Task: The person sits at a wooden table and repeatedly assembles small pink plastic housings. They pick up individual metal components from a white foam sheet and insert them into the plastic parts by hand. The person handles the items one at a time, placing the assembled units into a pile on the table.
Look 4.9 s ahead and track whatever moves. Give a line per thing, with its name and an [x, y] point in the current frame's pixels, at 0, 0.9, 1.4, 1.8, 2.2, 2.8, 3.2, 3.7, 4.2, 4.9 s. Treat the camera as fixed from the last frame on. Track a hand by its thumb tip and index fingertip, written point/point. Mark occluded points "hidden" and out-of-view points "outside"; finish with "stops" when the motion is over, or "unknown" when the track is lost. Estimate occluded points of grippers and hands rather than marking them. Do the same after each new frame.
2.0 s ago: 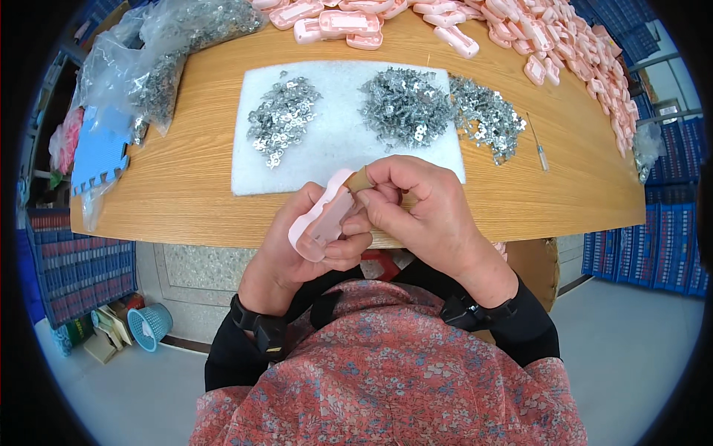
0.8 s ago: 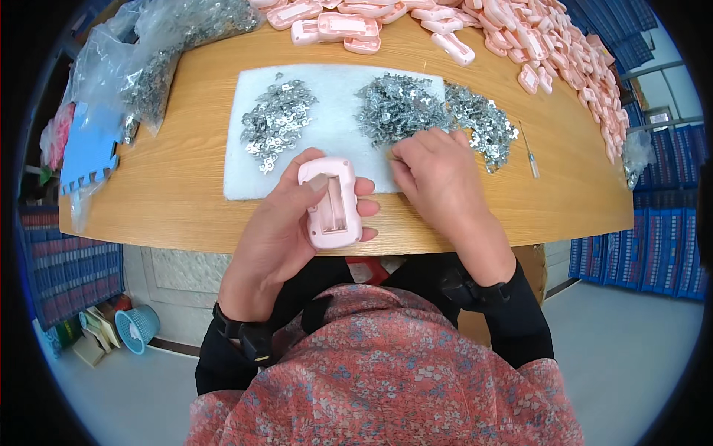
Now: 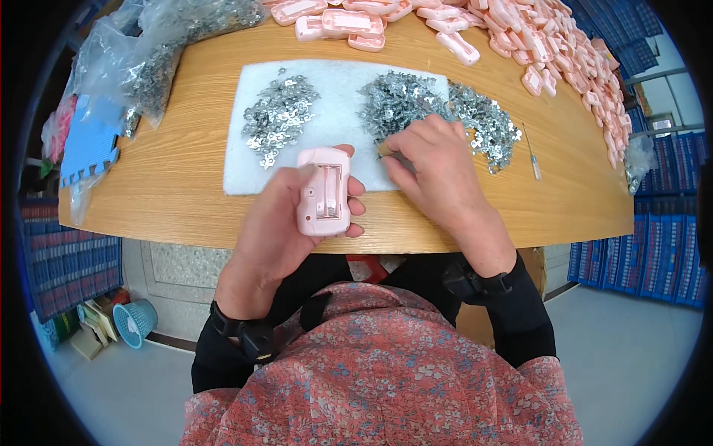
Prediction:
pink plastic housing: [323, 192] [346, 175] [354, 201] [359, 207] [366, 207] [366, 210] [365, 209] [380, 219] [344, 207] [373, 217]
small metal contact: hidden [380, 185] [369, 172] [367, 182] hidden hidden hidden hidden hidden hidden
left hand: [312, 166]/[350, 152] [373, 185]/[368, 147] [347, 165]/[386, 169] [350, 165]/[384, 181] [360, 166]/[389, 182] [361, 163]/[387, 166] [358, 166]/[382, 163] [369, 196]/[382, 169] [355, 180]/[387, 182] [380, 180]/[421, 201]
right hand: [394, 161]/[395, 154] [386, 187]/[390, 170] [377, 180]/[383, 161] [382, 184]/[380, 173] [390, 180]/[390, 163] [390, 183]/[390, 167] [395, 183]/[393, 165] [394, 183]/[393, 166] [394, 192]/[389, 167] [416, 208]/[404, 186]

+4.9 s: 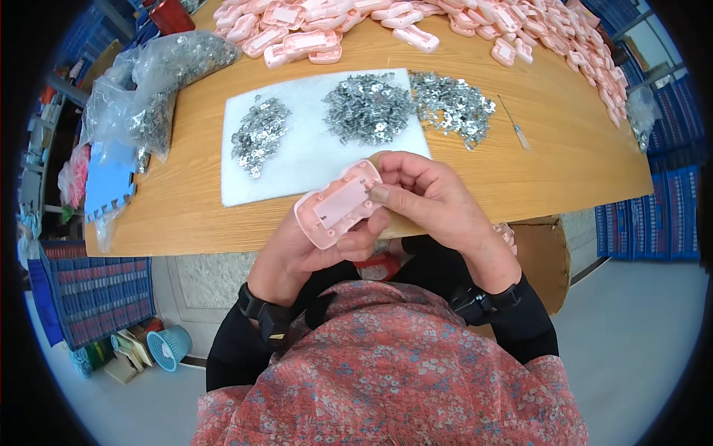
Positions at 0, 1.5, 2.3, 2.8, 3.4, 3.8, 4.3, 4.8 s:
pink plastic housing: [311, 42] [307, 116] [368, 199] [371, 194] [389, 166] [379, 166] [384, 182] [383, 190]
small metal contact: hidden hidden [452, 154] [450, 150] [420, 167] [412, 168] [408, 156] [389, 162]
left hand: [336, 171]/[378, 182] [291, 86]/[328, 92] [371, 177]/[391, 164] [383, 191]/[397, 165] [416, 177]/[414, 149] [407, 174]/[405, 141] [360, 141]/[409, 148] [365, 153]/[404, 171]
right hand: [376, 190]/[367, 173] [487, 161]/[491, 154] [457, 153]/[458, 143] [459, 147]/[457, 138] [431, 174]/[432, 156] [424, 176]/[427, 159] [420, 163]/[424, 144] [404, 165]/[405, 152]

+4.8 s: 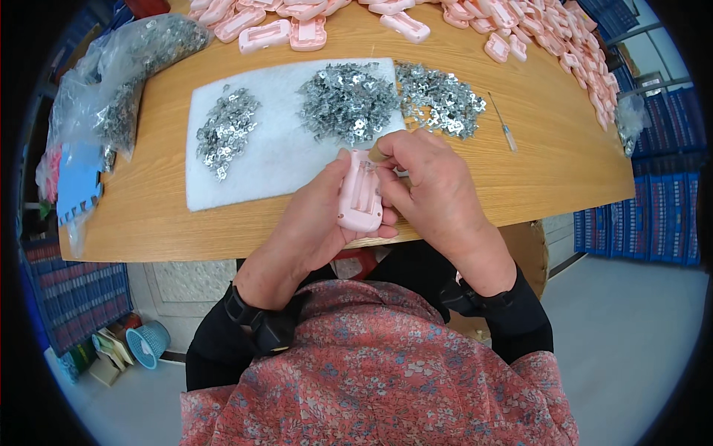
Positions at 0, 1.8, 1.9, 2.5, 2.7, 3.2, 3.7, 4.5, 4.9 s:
pink plastic housing: [361, 193] [327, 192] [326, 192] [328, 179] [386, 164] [320, 221] [261, 218] [246, 205] [219, 154]
small metal contact: hidden hidden hidden hidden hidden hidden hidden [261, 132] [260, 147]
left hand: [342, 152]/[385, 174] [329, 159]/[367, 167] [328, 159]/[367, 166] [337, 151]/[354, 150] [363, 168]/[372, 145] [305, 190]/[349, 191] [242, 194]/[283, 173] [248, 194]/[265, 159] [243, 158]/[231, 122]
right hand: [385, 170]/[388, 156] [377, 183]/[379, 167] [375, 184]/[377, 167] [346, 229]/[348, 189] [400, 198]/[401, 162] [342, 162]/[337, 141] [267, 124]/[260, 112] [271, 132]/[265, 115] [267, 147]/[263, 130]

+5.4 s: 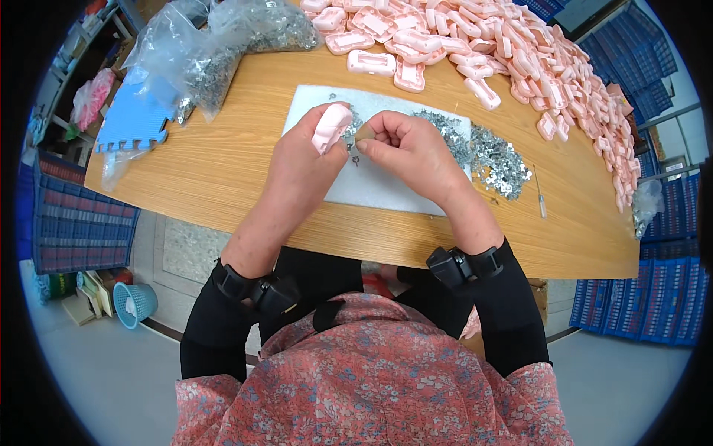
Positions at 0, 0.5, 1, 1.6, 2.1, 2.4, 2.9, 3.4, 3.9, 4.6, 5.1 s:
pink plastic housing: [331, 129] [341, 154] [369, 191] [376, 202] [385, 205] [389, 211] [400, 221] [404, 233] [368, 211] [373, 222] [375, 226]
small metal contact: [354, 151] [369, 152] [390, 167] [385, 180] [396, 183] hidden hidden hidden hidden hidden hidden
left hand: [339, 143]/[337, 110] [368, 163]/[366, 129] [346, 151]/[397, 157] [355, 164]/[400, 168] [363, 165]/[401, 165] [373, 171]/[403, 164] [389, 186]/[407, 176] [405, 218]/[407, 199] [372, 183]/[405, 193] [374, 193]/[409, 202] [380, 201]/[412, 210]
right hand: [364, 148]/[366, 144] [379, 152]/[374, 153] [399, 171]/[396, 169] [399, 187]/[408, 184] [416, 185]/[416, 167] [411, 189]/[405, 182] [425, 192]/[417, 183] [417, 209]/[419, 198] [422, 207]/[419, 195] [410, 209]/[415, 189] [412, 212]/[410, 204]

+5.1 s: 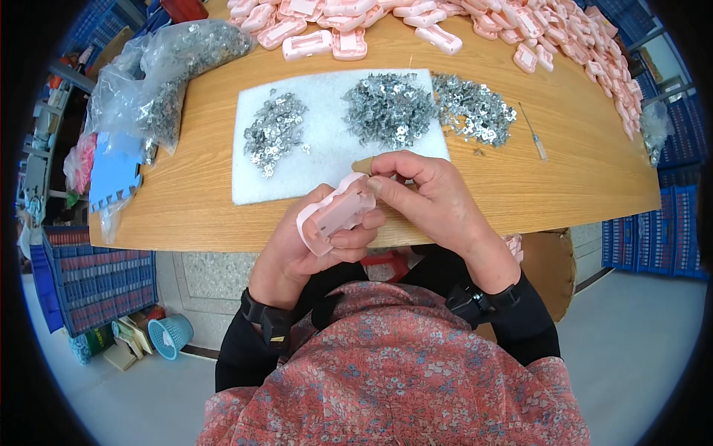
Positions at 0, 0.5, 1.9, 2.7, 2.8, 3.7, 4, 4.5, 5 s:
pink plastic housing: [335, 213] [356, 187] [293, 201] [315, 183] [314, 171] [277, 188] [303, 177] [300, 182] [307, 179]
small metal contact: hidden hidden [311, 175] hidden hidden [310, 145] stops
left hand: [336, 185]/[373, 186] [334, 167]/[359, 155] [267, 171]/[304, 152] [285, 157]/[330, 126] [280, 147]/[321, 109] [242, 167]/[278, 136] [278, 145]/[310, 131] [293, 153]/[306, 133] [325, 161]/[317, 132]
right hand: [370, 189]/[370, 180] [384, 194]/[390, 152] [321, 169]/[320, 160] [384, 190]/[382, 182] [377, 197]/[377, 191] [365, 147]/[358, 138] [365, 148]/[363, 138] [385, 155]/[380, 143] [353, 164]/[351, 155]

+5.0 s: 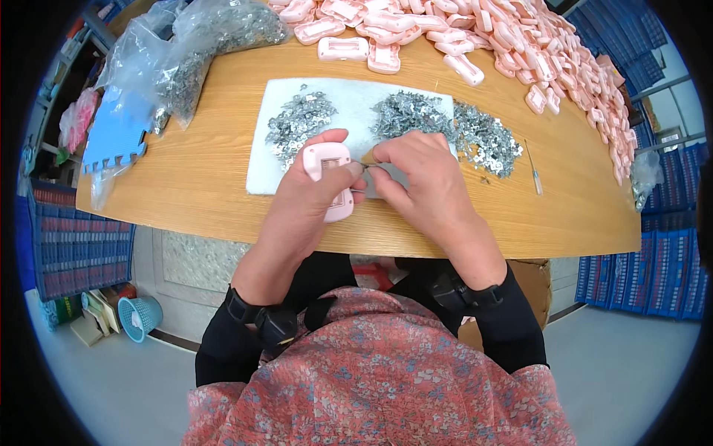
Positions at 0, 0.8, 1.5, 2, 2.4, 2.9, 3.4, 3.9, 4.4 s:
pink plastic housing: [330, 181] [355, 179] [358, 164] [395, 194] [398, 209] [395, 206] [398, 208] [400, 212] [406, 230]
small metal contact: [365, 166] [390, 175] [397, 189] [432, 205] [432, 211] [415, 190] hidden hidden hidden
left hand: [353, 166]/[344, 136] [384, 175]/[372, 135] [323, 129]/[352, 105] [368, 165]/[405, 163] [403, 181]/[425, 204] [391, 176]/[416, 198] [395, 181]/[414, 185] [397, 184]/[414, 178] [403, 209]/[412, 189]
right hand: [379, 173]/[379, 165] [399, 174]/[392, 174] [404, 191]/[389, 184] [438, 205]/[427, 199] [443, 214]/[440, 205] [422, 194]/[428, 186] [423, 189]/[429, 181] [422, 187]/[417, 183] [420, 202]/[419, 204]

